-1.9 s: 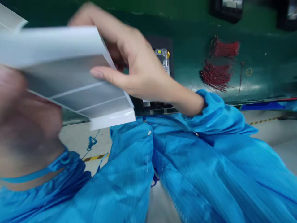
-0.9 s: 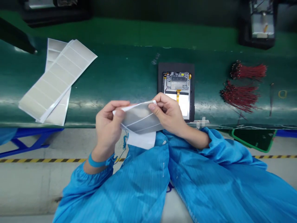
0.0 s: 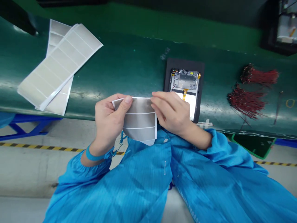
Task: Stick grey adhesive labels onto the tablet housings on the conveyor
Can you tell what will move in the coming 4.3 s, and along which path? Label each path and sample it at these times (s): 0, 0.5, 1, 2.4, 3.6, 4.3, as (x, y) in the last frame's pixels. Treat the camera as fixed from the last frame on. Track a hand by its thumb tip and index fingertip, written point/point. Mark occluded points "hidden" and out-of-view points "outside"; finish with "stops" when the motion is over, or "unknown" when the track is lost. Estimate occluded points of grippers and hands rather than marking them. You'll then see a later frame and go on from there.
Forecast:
white backing sheet with grey labels: (139, 119) (139, 118) (140, 118) (117, 104) stops
grey adhesive label strip: (141, 102) (141, 100) (141, 100) (193, 95) (177, 116) (178, 118)
left hand: (132, 96)/(131, 104) (132, 95)/(131, 102) (133, 95)/(132, 101) (160, 120)/(161, 118) (169, 128)/(177, 125) (167, 126)/(175, 117)
right hand: (157, 103)/(149, 101) (156, 101)/(150, 96) (157, 103)/(149, 101) (199, 95)/(202, 100) (182, 118)/(183, 119) (185, 121)/(181, 118)

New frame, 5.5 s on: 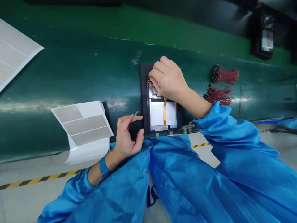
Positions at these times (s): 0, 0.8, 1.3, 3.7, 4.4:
open tablet housing on black tray: hidden outside outside (159, 94) (164, 101)
grey adhesive label strip: (135, 116) (134, 116) (133, 115) hidden (174, 142)
left hand: (141, 130)/(135, 113) (139, 134)/(127, 116) (137, 133)/(126, 115) unknown
right hand: (151, 75)/(150, 81) (87, 38)/(92, 42) (99, 57)/(103, 65) (185, 63)/(174, 67) (184, 137)/(176, 140)

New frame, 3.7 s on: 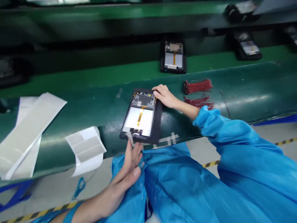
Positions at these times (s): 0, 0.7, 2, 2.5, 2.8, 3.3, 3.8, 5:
grey adhesive label strip: hidden (147, 154) (141, 145) (144, 143) (144, 143) (143, 144) hidden hidden
right hand: (150, 90)/(149, 92) (147, 148)/(150, 153) (143, 146)/(148, 146) (147, 143)/(148, 146) (149, 143)/(149, 146) (150, 142)/(154, 145) (187, 120)/(186, 121) (156, 135)/(158, 136)

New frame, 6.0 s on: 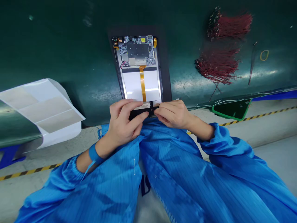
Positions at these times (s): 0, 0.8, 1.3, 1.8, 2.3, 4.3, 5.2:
left hand: (141, 119)/(145, 113) (137, 107)/(145, 101) (113, 44)/(108, 45) (111, 45)/(110, 45) (13, 15)/(11, 11) unknown
right hand: (156, 113)/(157, 115) (166, 71)/(160, 70) (153, 57)/(151, 58) (152, 58)/(151, 58) (155, 57)/(151, 54) outside (138, 57)/(126, 59)

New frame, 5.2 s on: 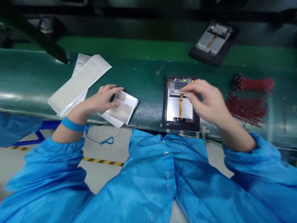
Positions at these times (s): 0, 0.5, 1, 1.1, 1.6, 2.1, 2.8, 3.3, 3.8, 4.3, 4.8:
white backing sheet with grey labels: (121, 108) (139, 114) (136, 111) (146, 113) (143, 120) (143, 118) (138, 107) (121, 94) stops
grey adhesive label strip: hidden hidden hidden hidden hidden hidden (158, 86) (187, 110) (176, 119) stops
left hand: (119, 101)/(121, 90) (133, 103)/(127, 99) (133, 99)/(126, 92) (140, 99)/(134, 95) (135, 101)/(138, 107) (135, 99)/(136, 101) (138, 99)/(125, 79) (160, 125)/(164, 119) (166, 126)/(177, 121) (167, 125)/(175, 118) (167, 125)/(175, 119)
right hand: (190, 94)/(183, 94) (162, 88)/(162, 82) (215, 56)/(212, 56) (179, 69)/(175, 68) (148, 98)/(144, 101) (148, 101)/(144, 96) (164, 86)/(162, 91) (191, 106)/(195, 111) (180, 118)/(181, 121) (182, 119)/(181, 121) (184, 120)/(184, 121)

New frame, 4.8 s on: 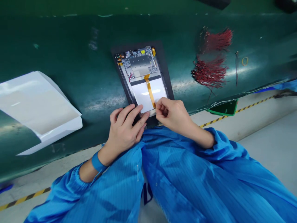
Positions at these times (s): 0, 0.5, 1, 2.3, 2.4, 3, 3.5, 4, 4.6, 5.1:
left hand: (142, 123)/(149, 114) (144, 124)/(149, 113) (156, 123)/(162, 109) (165, 101)/(166, 101) (162, 104)/(163, 106) (154, 113)/(155, 110) (151, 120)/(153, 115) (156, 119)/(162, 114) (108, 60)/(105, 58) (112, 59)/(107, 57)
right hand: (159, 111)/(159, 113) (158, 110)/(157, 111) (167, 106)/(172, 106) (178, 103)/(165, 97) (174, 103)/(163, 99) (166, 110)/(165, 112) (164, 109)/(162, 112) (165, 111)/(162, 113) (164, 115)/(162, 116) (165, 115)/(164, 117)

